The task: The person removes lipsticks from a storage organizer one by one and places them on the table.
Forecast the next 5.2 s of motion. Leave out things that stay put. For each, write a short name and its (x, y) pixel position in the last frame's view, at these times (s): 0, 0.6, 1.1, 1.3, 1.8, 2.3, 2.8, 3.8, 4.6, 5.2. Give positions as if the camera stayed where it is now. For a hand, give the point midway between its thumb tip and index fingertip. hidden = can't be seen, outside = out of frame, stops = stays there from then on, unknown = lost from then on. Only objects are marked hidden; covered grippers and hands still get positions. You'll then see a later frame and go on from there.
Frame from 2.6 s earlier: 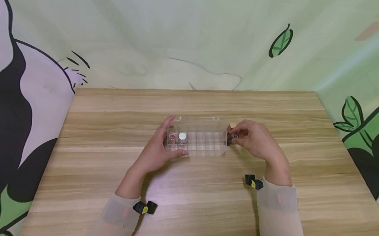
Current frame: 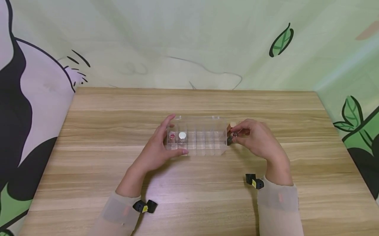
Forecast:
right hand: (227, 134) (228, 133) (225, 128) (218, 126) (198, 129) (185, 135) (181, 136) stops

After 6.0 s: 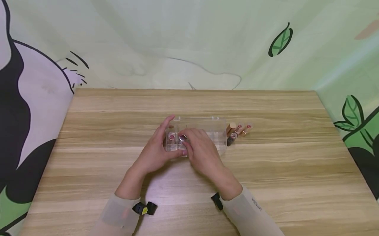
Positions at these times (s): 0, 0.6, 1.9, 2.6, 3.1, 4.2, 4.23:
red lipstick with shiny silver cap: (183, 139) (182, 140) (182, 139) (185, 136) (189, 134) (201, 129) (201, 129)
right hand: (180, 137) (180, 137) (181, 136) (184, 131) (189, 127) (199, 123) (199, 123)

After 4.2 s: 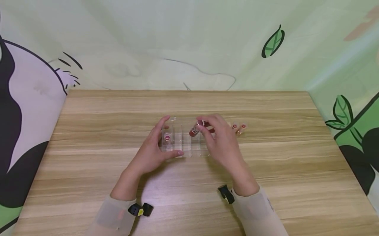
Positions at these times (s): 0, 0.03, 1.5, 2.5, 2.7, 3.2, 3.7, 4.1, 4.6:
red lipstick with shiny silver cap: (196, 129) (197, 129) (210, 125) (221, 124) (224, 125) (229, 125) (232, 125) (235, 126) (238, 127)
right hand: (194, 123) (195, 123) (208, 120) (220, 118) (222, 118) (226, 118) (229, 118) (231, 118) (235, 119)

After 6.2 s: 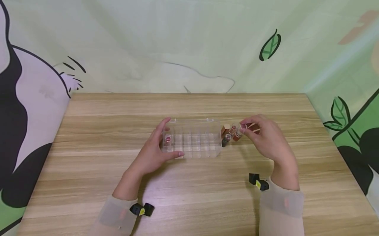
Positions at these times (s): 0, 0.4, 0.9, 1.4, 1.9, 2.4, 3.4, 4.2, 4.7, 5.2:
red lipstick with shiny silver cap: (239, 133) (239, 135) (238, 135) (237, 136) (236, 137) stops
right hand: (235, 126) (234, 128) (232, 131) (231, 132) (231, 134) stops

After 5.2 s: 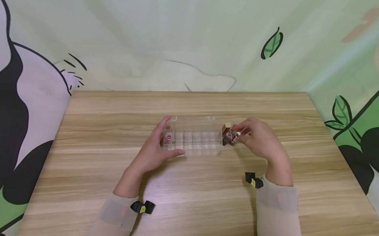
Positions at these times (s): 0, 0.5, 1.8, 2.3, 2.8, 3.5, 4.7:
right hand: (230, 133) (218, 135) (199, 136) (191, 136) (182, 136) (172, 135) (168, 135)

